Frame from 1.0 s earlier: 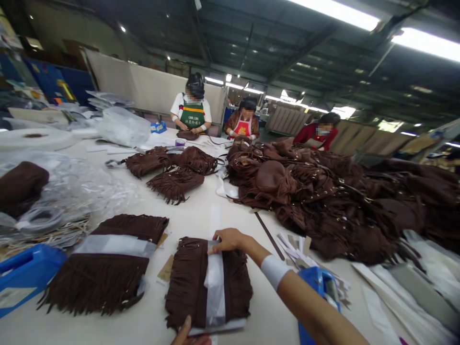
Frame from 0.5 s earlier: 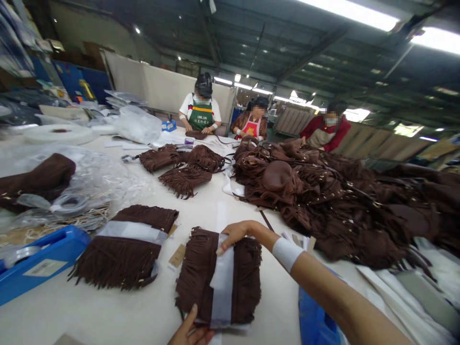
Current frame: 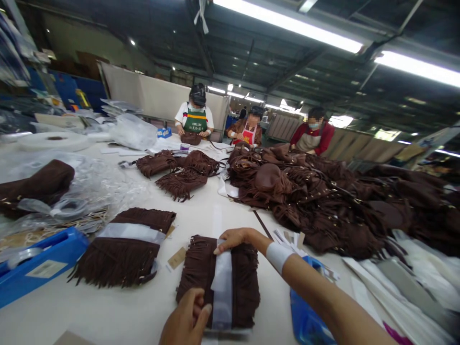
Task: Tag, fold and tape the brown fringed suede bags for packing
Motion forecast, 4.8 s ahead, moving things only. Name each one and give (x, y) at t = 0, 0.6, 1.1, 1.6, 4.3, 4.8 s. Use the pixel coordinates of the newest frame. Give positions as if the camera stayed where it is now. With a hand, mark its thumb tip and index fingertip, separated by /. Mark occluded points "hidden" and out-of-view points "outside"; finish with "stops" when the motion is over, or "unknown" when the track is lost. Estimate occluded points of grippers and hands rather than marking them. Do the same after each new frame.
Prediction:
brown fringed bag with white paper band: (218, 283) (220, 287) (227, 278) (193, 241) (150, 215) (150, 215)
brown fringed bag with wrapped strap: (156, 163) (156, 163) (156, 163) (156, 163) (156, 163) (162, 152)
right hand: (217, 256)/(222, 256) (219, 258)/(221, 256) (226, 265)/(220, 257) (195, 211)/(196, 206) (163, 163)/(163, 169) (164, 144)/(165, 146)

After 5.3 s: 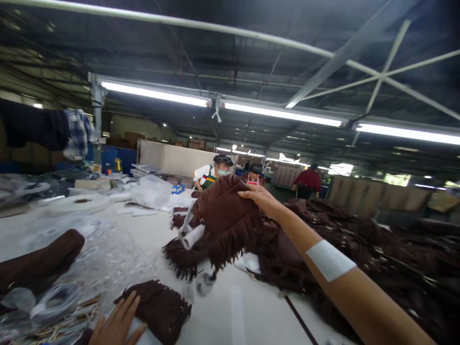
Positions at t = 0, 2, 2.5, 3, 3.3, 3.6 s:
brown fringed bag with wrapped strap: (226, 218) outside outside outside outside outside
right hand: (238, 194)/(237, 192) outside outside outside outside outside

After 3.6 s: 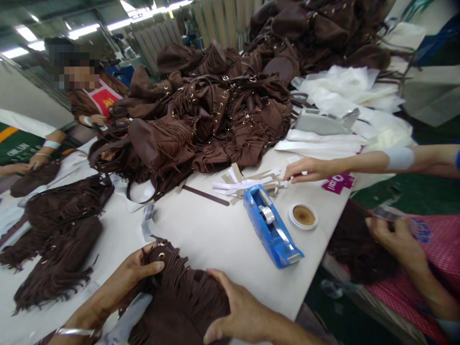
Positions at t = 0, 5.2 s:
right hand: outside/(209, 270) outside

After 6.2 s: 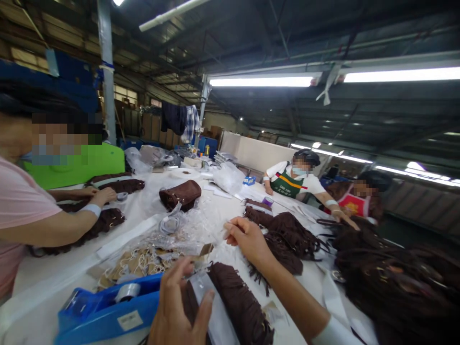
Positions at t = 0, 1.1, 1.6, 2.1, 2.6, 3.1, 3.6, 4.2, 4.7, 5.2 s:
brown paper hang tag with string: (206, 251) hidden hidden outside outside outside outside outside outside outside
left hand: (208, 286)/(183, 254) outside outside outside outside outside outside outside outside outside
right hand: (226, 225)/(226, 234) outside unknown

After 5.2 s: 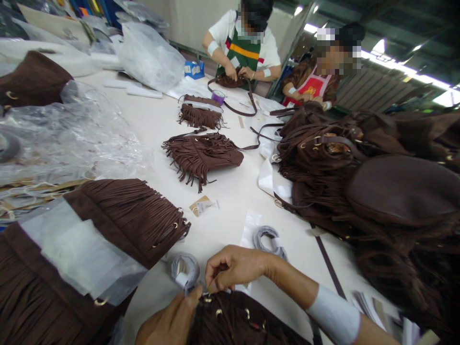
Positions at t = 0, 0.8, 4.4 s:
brown fringed bag with wrapped strap: (244, 323) (242, 326) (242, 337)
left hand: (180, 313)/(200, 292) (204, 293)/(209, 318) (203, 303)/(198, 287)
right hand: (217, 294)/(210, 292) (220, 289)/(218, 293) (218, 296)/(212, 304)

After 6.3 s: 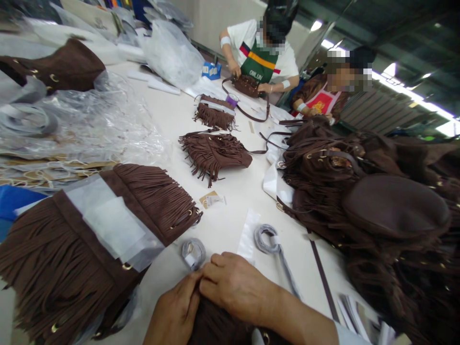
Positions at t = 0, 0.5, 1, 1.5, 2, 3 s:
brown fringed bag with wrapped strap: (230, 328) (241, 330) (250, 339) (253, 331) stops
brown paper hang tag with string: hidden hidden hidden (208, 281) (216, 267) (213, 272)
left hand: (195, 288)/(207, 276) (192, 284)/(204, 288) unknown
right hand: (202, 297)/(208, 293) (205, 301)/(210, 298) (210, 305)/(219, 306) (212, 290)/(209, 289) (220, 263)/(215, 260) (228, 273)/(221, 274)

